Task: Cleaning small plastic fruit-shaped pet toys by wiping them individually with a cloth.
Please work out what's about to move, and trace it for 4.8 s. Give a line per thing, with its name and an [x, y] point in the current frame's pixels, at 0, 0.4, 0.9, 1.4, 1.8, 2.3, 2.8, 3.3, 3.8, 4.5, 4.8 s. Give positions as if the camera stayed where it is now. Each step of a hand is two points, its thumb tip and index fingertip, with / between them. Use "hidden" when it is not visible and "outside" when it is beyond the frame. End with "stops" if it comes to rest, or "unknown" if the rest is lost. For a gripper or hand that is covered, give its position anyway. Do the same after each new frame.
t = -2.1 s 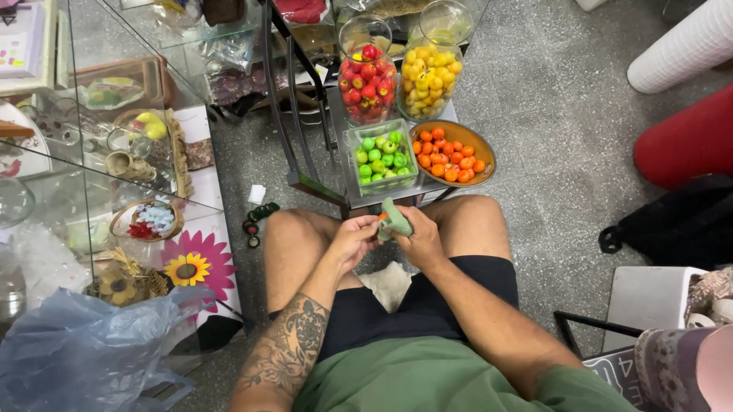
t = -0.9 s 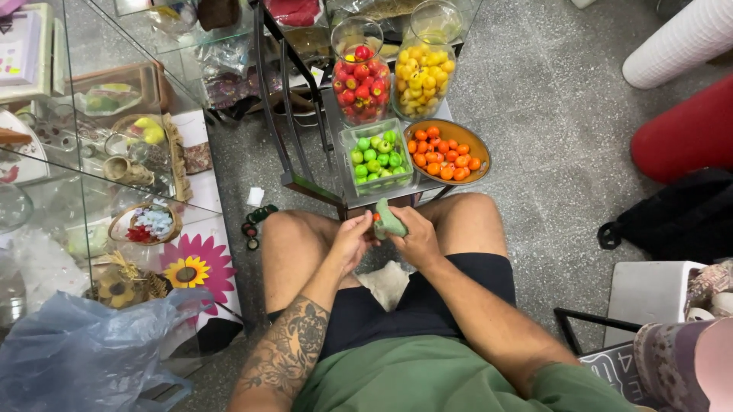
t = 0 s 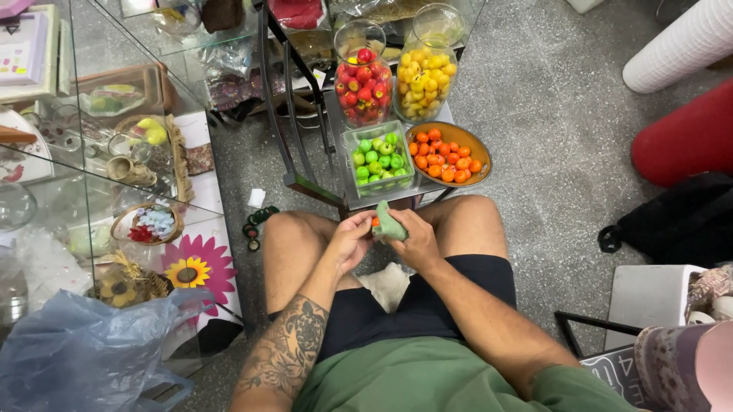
small orange plastic fruit: [376, 222] [377, 220] [375, 221] [374, 222] [375, 220] [374, 221] [373, 221] [372, 222] [376, 186] hidden hidden
left hand: [371, 217]/[376, 211] [371, 217]/[376, 213] [373, 219]/[375, 216] [368, 217]/[373, 217] [368, 217]/[375, 214] [374, 223]/[378, 219] [373, 221]/[375, 215] [366, 214]/[376, 219] [386, 197]/[367, 172] [461, 171]/[464, 160] [467, 160]/[466, 161]
right hand: [379, 233]/[387, 211] [383, 229]/[388, 211] [377, 233]/[386, 212] [375, 235]/[385, 213] [377, 232]/[388, 210] [376, 235]/[386, 218] [376, 237]/[384, 211] [377, 235]/[386, 213] [382, 223]/[387, 211] [390, 253]/[395, 252] [389, 258]/[392, 255]

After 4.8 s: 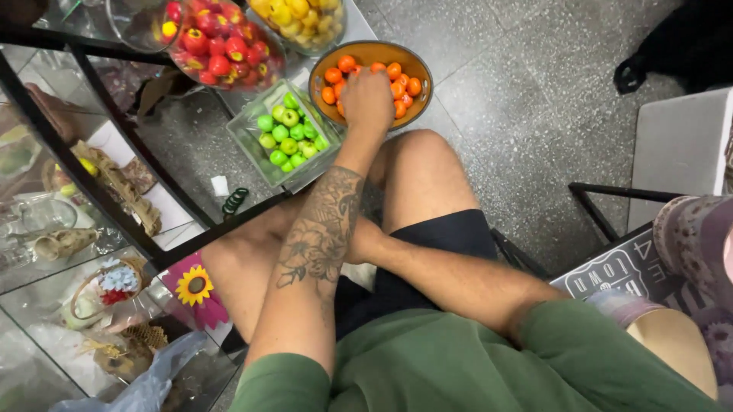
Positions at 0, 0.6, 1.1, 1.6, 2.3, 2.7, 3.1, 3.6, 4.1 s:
green cloth: hidden hidden [326, 238] [316, 217] [244, 391] [255, 376] [288, 278] [285, 267] [276, 276]
small orange plastic fruit: hidden hidden [361, 118] [261, 270] hidden hidden hidden hidden hidden
left hand: [379, 85]/[379, 85] [404, 85]/[405, 78] [365, 134]/[352, 104] [251, 286]/[255, 255] [276, 347]/[278, 330] [284, 314]/[291, 302] [297, 254]/[303, 252] [290, 248]/[297, 254] [304, 262]/[301, 248]
right hand: [323, 244]/[329, 236] [322, 247]/[326, 236] [310, 258]/[312, 242] [320, 205]/[306, 212] outside/[229, 368] [239, 385]/[243, 355] [276, 279]/[279, 273] [277, 265]/[275, 262] [267, 275]/[255, 259]

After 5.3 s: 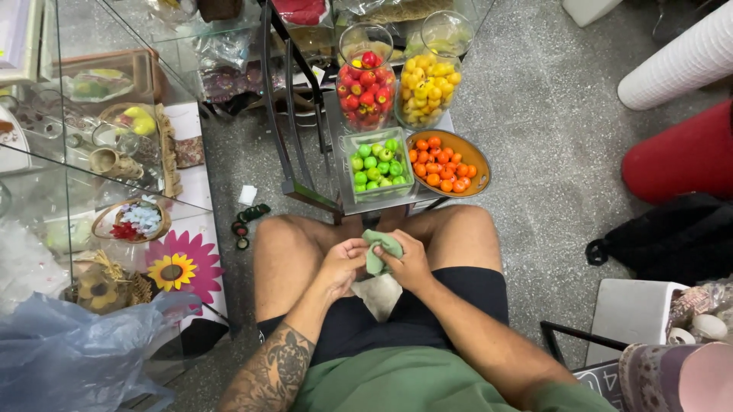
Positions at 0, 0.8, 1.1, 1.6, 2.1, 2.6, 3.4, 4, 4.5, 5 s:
right hand: [373, 249]/[377, 242] [380, 230]/[380, 246] [375, 234]/[378, 241] [375, 235]/[378, 239] [365, 246]/[374, 232] [365, 245]/[371, 229] [369, 244]/[376, 240] [379, 233]/[384, 235] [366, 250]/[375, 242] [376, 236]/[379, 236]

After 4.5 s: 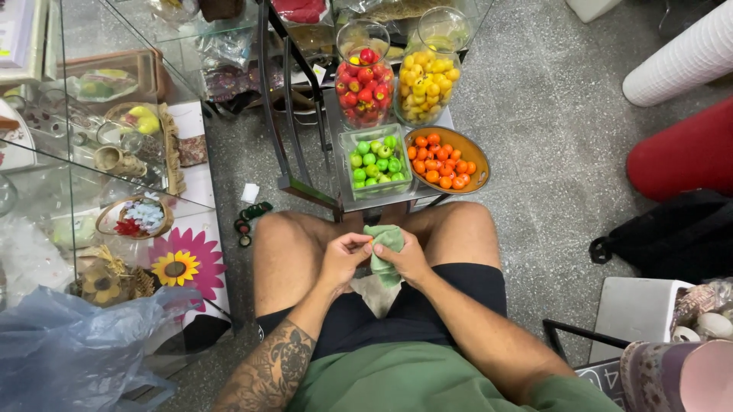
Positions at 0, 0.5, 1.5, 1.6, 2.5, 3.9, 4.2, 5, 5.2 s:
small orange plastic fruit: [377, 249] [378, 250] hidden hidden hidden [368, 239] stops
left hand: [374, 246]/[371, 237] [378, 254]/[375, 241] [370, 245]/[371, 234] [368, 240]/[371, 233] [367, 240]/[371, 234] stops
right hand: [367, 248]/[376, 240] [377, 234]/[380, 234] [372, 238]/[377, 228] [368, 242]/[375, 228] [366, 250]/[374, 229] [368, 248]/[375, 227] [373, 239]/[379, 226] [375, 236]/[382, 228] [368, 243]/[376, 229]

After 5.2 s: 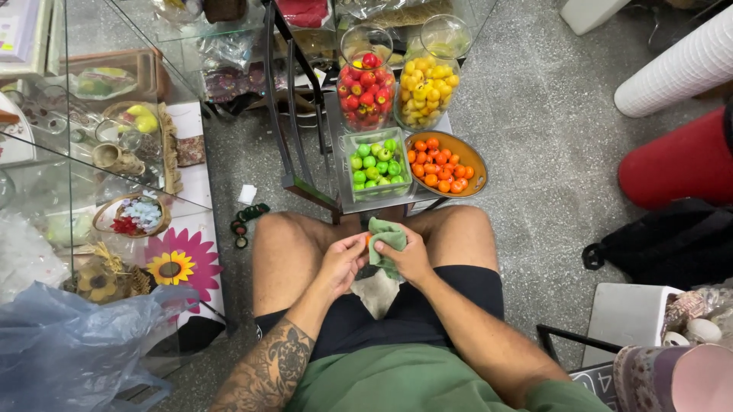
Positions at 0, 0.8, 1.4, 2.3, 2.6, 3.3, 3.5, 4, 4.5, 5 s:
left hand: [363, 238]/[369, 233] [365, 241]/[368, 236] [366, 239]/[372, 239] [369, 245]/[369, 244] [368, 244]/[367, 244] [368, 242]/[364, 243] [367, 243]/[363, 244] [368, 242]/[365, 239] [375, 247]/[371, 236] [374, 249]/[371, 234]
right hand: [367, 245]/[375, 231] [367, 249]/[377, 230] [369, 249]/[375, 231] [364, 261]/[370, 233] [365, 260]/[367, 227] [364, 258]/[372, 236] [374, 248]/[383, 241] [369, 249]/[376, 243] [371, 248]/[375, 238] [377, 240]/[378, 232]

